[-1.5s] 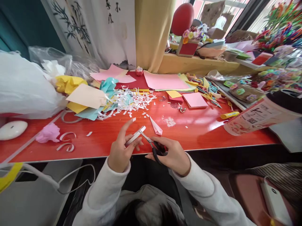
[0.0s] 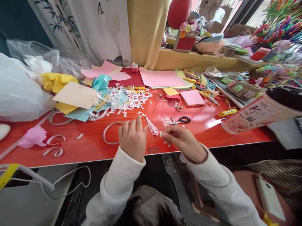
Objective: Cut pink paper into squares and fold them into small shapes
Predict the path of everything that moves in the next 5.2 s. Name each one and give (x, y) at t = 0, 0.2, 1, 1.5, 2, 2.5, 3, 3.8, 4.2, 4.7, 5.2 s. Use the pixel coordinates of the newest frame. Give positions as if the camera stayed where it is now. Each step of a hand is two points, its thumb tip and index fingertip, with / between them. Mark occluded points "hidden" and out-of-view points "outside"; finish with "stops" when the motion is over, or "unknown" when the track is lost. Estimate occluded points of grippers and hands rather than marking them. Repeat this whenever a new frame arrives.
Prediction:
thin white tape roll: (114, 133) (114, 133) (114, 133) (114, 133) (114, 133) (114, 133) (114, 133) (114, 133) (121, 136) (124, 142) (127, 146)
small white tape piece: (161, 134) (161, 124) (163, 127) (158, 128) (157, 129) hidden hidden hidden hidden hidden hidden
left hand: (150, 126)/(143, 118) (157, 128)/(149, 124) (155, 127)/(155, 128) (155, 128)/(156, 127) (155, 128)/(157, 128) (155, 129)/(156, 130) (154, 129)/(156, 129) (135, 136)/(130, 129) (124, 142)/(125, 141) (130, 153)/(135, 147) (134, 160)/(141, 154)
right hand: (161, 132)/(163, 135) (164, 126)/(164, 127) (164, 129)/(163, 130) (160, 129)/(160, 131) (160, 130)/(159, 132) (159, 131)/(159, 133) (159, 129)/(164, 132) (156, 129)/(156, 128) (139, 143)/(140, 140) (143, 155)/(142, 156) (143, 159)/(138, 160)

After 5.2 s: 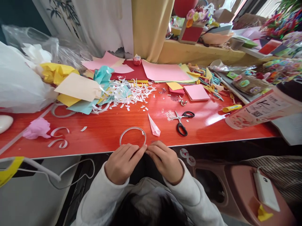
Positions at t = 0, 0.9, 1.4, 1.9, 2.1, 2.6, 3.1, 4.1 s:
thin white tape roll: (133, 138) (95, 148) (117, 129) (118, 131) stops
left hand: (140, 153)/(146, 146) (130, 155)/(137, 148) (132, 134)/(136, 123) (163, 150)/(165, 150) (162, 149)/(161, 151) (163, 152)/(164, 152) (162, 152)/(162, 155) (159, 152)/(160, 154)
right hand: (148, 152)/(143, 152) (201, 146)/(199, 150) (178, 145)/(175, 136) (162, 159)/(156, 159) (161, 156)/(155, 160) (168, 156)/(160, 155) (171, 154)/(161, 149) (174, 147)/(165, 140)

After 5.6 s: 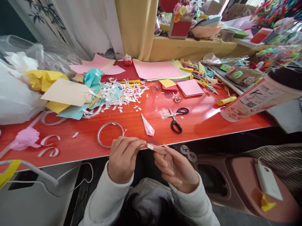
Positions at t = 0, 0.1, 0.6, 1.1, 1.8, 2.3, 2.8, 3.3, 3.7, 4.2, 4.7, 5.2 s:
small white tape piece: (150, 146) (149, 147) (146, 146) (145, 151) (147, 156) (150, 153) (152, 153) (150, 157) (150, 160) hidden hidden hidden
left hand: (142, 146)/(146, 144) (143, 149)/(146, 145) (142, 154)/(147, 146) (141, 153)/(145, 152) (142, 156)/(146, 156) (145, 157)/(149, 152) (147, 160)/(153, 152) (146, 158)/(151, 154) (147, 162)/(150, 161) (137, 159)/(137, 164) (119, 151)/(132, 143) (51, 101)/(53, 109)
right hand: (163, 146)/(152, 148) (164, 145)/(150, 146) (159, 150)/(141, 146) (158, 151)/(143, 154) (161, 149)/(156, 138) (154, 157)/(148, 156) (155, 156)/(149, 153) (154, 157)/(149, 160) (152, 159)/(150, 165) (151, 160)/(144, 166) (150, 160)/(143, 166) (152, 161)/(145, 167)

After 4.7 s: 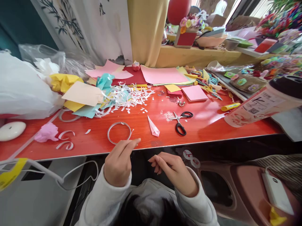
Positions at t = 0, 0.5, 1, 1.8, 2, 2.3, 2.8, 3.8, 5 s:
thin white tape roll: (119, 133) (119, 133) (119, 133) (121, 133) (138, 137) (142, 140) (143, 158) (154, 159) (212, 127)
left hand: (129, 147)/(141, 140) (79, 99)/(78, 107) (114, 88)/(116, 86) (129, 141)/(128, 139) (139, 151)/(141, 147) (140, 150)/(142, 140) (140, 150)/(143, 151) (147, 165)/(151, 162) (136, 150)/(147, 143)
right hand: (156, 157)/(149, 163) (158, 158)/(151, 164) (154, 158)/(148, 166) (147, 157)/(142, 152) (144, 147)/(140, 141) (146, 151)/(142, 147) (149, 157)/(146, 150) (155, 166)/(147, 166) (204, 126)/(205, 113)

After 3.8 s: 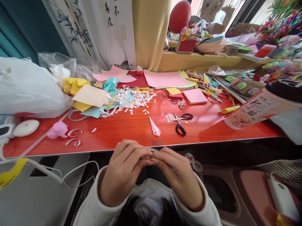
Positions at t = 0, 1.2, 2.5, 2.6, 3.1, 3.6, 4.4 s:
thin white tape roll: (155, 153) (210, 127) (202, 121) stops
folded pink paper cone: (155, 127) (155, 127) (158, 122) (158, 123) (160, 127) (160, 127) (160, 121)
left hand: (148, 158)/(152, 155) (138, 146)/(148, 139) (153, 122)/(158, 125) (153, 121)/(159, 125) (152, 122)/(160, 125) (155, 123)/(158, 126) (155, 118)/(154, 112)
right hand: (155, 159)/(148, 160) (203, 127)/(205, 115) (160, 128)/(157, 119) (159, 129)/(156, 119) (159, 130)/(156, 121) (159, 131)/(156, 121) (162, 126)/(159, 119)

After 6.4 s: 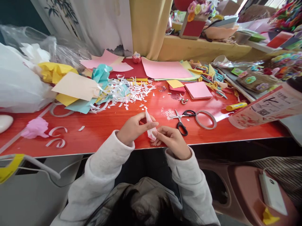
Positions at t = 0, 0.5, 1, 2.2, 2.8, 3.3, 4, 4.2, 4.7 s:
thin white tape roll: (206, 120) (206, 120) (206, 120) (211, 113) (168, 132) (162, 130) (172, 128) (172, 120) (168, 117)
folded pink paper cone: (151, 125) (146, 129) (148, 129) stops
left hand: (158, 124)/(154, 125) (149, 116)/(143, 123) (147, 115)/(145, 117) (139, 113)/(138, 111) (166, 138)/(178, 127) (156, 143)/(166, 136) (171, 123)/(170, 125) (168, 113)/(167, 118) (171, 115)/(164, 113)
right hand: (154, 132)/(153, 137) (151, 136)/(150, 136) (153, 137)/(149, 130) (208, 117)/(210, 118) (177, 146)/(169, 133) (163, 147)/(165, 139) (167, 136)/(174, 125) (173, 125)/(174, 115) (170, 119)/(164, 117)

